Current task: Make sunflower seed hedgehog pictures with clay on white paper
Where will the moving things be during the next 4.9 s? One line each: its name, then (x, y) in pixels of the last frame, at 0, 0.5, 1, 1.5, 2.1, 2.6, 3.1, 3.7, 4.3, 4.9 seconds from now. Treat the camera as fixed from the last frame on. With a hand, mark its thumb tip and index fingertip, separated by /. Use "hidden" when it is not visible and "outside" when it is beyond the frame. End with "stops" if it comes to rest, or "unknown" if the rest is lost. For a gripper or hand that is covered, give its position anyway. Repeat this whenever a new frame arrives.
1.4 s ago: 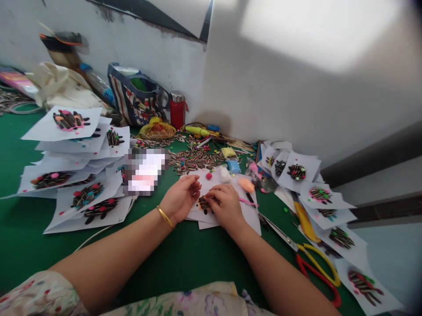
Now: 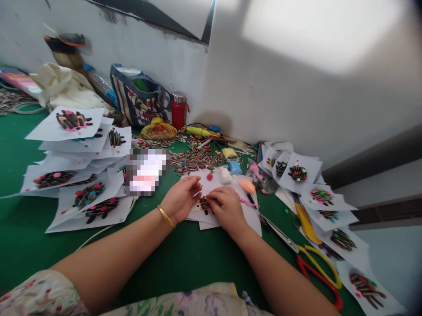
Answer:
left hand: (197, 178)/(199, 178) (197, 178)/(199, 179) (198, 178)/(199, 179) (199, 179)/(200, 180) (200, 179)/(200, 180) (200, 179)/(201, 180) (201, 179)/(201, 180) (203, 179)/(206, 177) (207, 182)/(209, 178) (210, 185)/(211, 179)
right hand: (210, 199)/(206, 198) (210, 199)/(207, 199) (211, 199)/(206, 198) (210, 198)/(205, 198) (210, 198)/(205, 199) (210, 198)/(205, 201) (208, 199)/(204, 202) (217, 196)/(211, 193) (220, 198)/(214, 196) (222, 199)/(216, 195)

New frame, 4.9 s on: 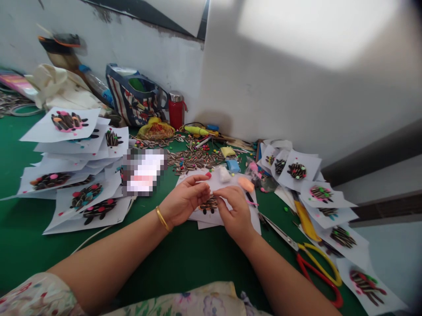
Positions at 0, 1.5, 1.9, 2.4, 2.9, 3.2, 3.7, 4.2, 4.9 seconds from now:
red clay ball: (208, 175) (208, 175) (208, 175) (208, 175) (208, 175) (208, 175) (208, 175) (208, 175) (219, 185)
blue clay packet: (233, 165) (233, 165) (233, 165) (233, 165) (233, 165) (233, 165) (231, 162) (237, 171) (242, 167)
left hand: (207, 184)/(208, 178) (208, 209)/(206, 205) (206, 208)/(206, 205) (206, 208)/(205, 205) (205, 207)/(204, 205) (211, 201)/(204, 200) (206, 187)/(199, 195) (204, 181)/(204, 176) (222, 181)/(217, 190)
right hand: (220, 198)/(213, 195) (211, 206)/(211, 207) (210, 208)/(210, 206) (210, 208)/(209, 207) (210, 207)/(209, 205) (224, 195)/(221, 190) (228, 165)/(237, 165) (237, 176)/(241, 166) (223, 193)/(221, 181)

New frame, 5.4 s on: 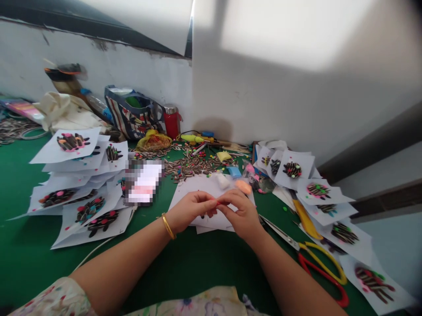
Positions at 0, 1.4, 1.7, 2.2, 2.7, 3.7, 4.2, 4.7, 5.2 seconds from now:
red clay ball: (214, 207) hidden hidden (206, 211) (206, 196) (198, 190) (199, 191) stops
left hand: (219, 202)/(218, 207) (219, 204)/(220, 210) (220, 207)/(217, 214) (214, 212)/(213, 216) (195, 184)/(213, 185) (181, 179)/(205, 179) stops
right hand: (218, 205)/(216, 203) (220, 209)/(216, 207) (220, 211)/(217, 210) (222, 213)/(222, 214) (205, 221)/(199, 221) (199, 231)/(191, 216) (205, 225)/(195, 214) (202, 226)/(194, 216) (203, 221)/(198, 218)

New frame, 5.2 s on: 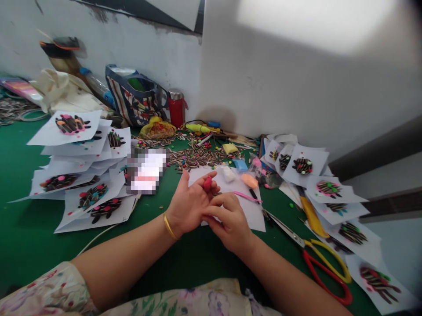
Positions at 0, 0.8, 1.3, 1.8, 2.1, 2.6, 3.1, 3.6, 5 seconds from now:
red clay ball: (207, 183) (195, 174) (190, 176) (191, 177) (192, 177) (194, 176) (221, 206) (217, 207) (206, 185)
left hand: (187, 169)/(214, 171) (177, 161)/(200, 163) (178, 162)/(197, 168) (180, 163)/(198, 169) (181, 163)/(198, 169) (192, 168)/(201, 166) (226, 194)/(227, 181) (226, 197)/(224, 207) (216, 181)/(215, 186)
right hand: (209, 213)/(204, 210) (225, 195)/(221, 195) (224, 195)/(221, 196) (223, 196)/(219, 196) (223, 196)/(219, 196) (223, 194)/(219, 193) (224, 199)/(220, 195) (224, 200)/(221, 200) (238, 189)/(238, 185)

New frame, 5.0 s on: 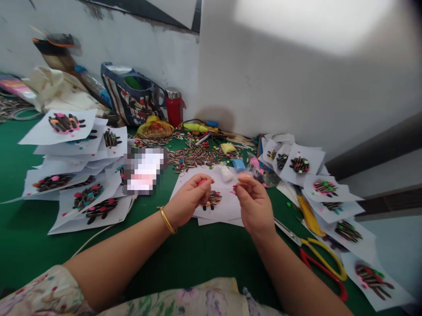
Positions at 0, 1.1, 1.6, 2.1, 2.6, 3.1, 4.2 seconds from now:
red clay ball: (202, 184) (198, 181) (194, 178) (198, 181) (197, 180) (194, 178) (183, 176)
left hand: (213, 181)/(212, 186) (193, 173)/(199, 177) (189, 170)/(196, 174) (190, 170)/(200, 176) (188, 169)/(199, 176) (185, 167)/(195, 175) (180, 167)/(185, 175)
right hand: (235, 189)/(235, 184) (191, 233)/(190, 203) (196, 226)/(194, 201) (200, 220)/(197, 199) (206, 215)/(197, 202) (226, 194)/(225, 193) (217, 198)/(216, 200)

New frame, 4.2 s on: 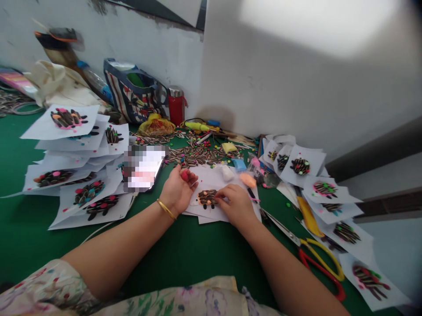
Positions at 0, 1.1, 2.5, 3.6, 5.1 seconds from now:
white paper with seed hedgehog: (208, 198) (208, 198) (208, 198) (214, 196) (222, 191)
left hand: (181, 165)/(187, 174) (183, 167)/(188, 172) (205, 171)/(207, 169) (205, 171)/(204, 169) (208, 176)/(204, 176)
right hand: (217, 197)/(216, 199) (219, 194)/(216, 193) (230, 192)/(230, 191) (235, 187)/(233, 187) (232, 193)/(231, 192)

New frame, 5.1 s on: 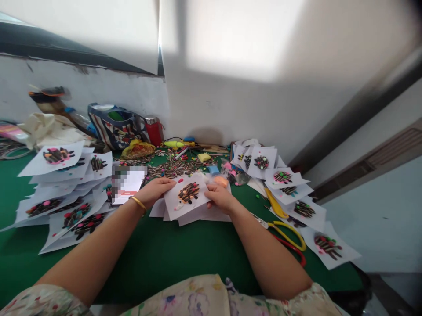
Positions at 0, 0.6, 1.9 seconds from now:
white paper with seed hedgehog: (189, 193) (262, 156) (283, 175)
left hand: (179, 184)/(178, 185) (170, 175)/(171, 177) (183, 185)/(183, 183)
right hand: (202, 195)/(202, 195) (252, 169)/(254, 169) (218, 184)/(215, 179)

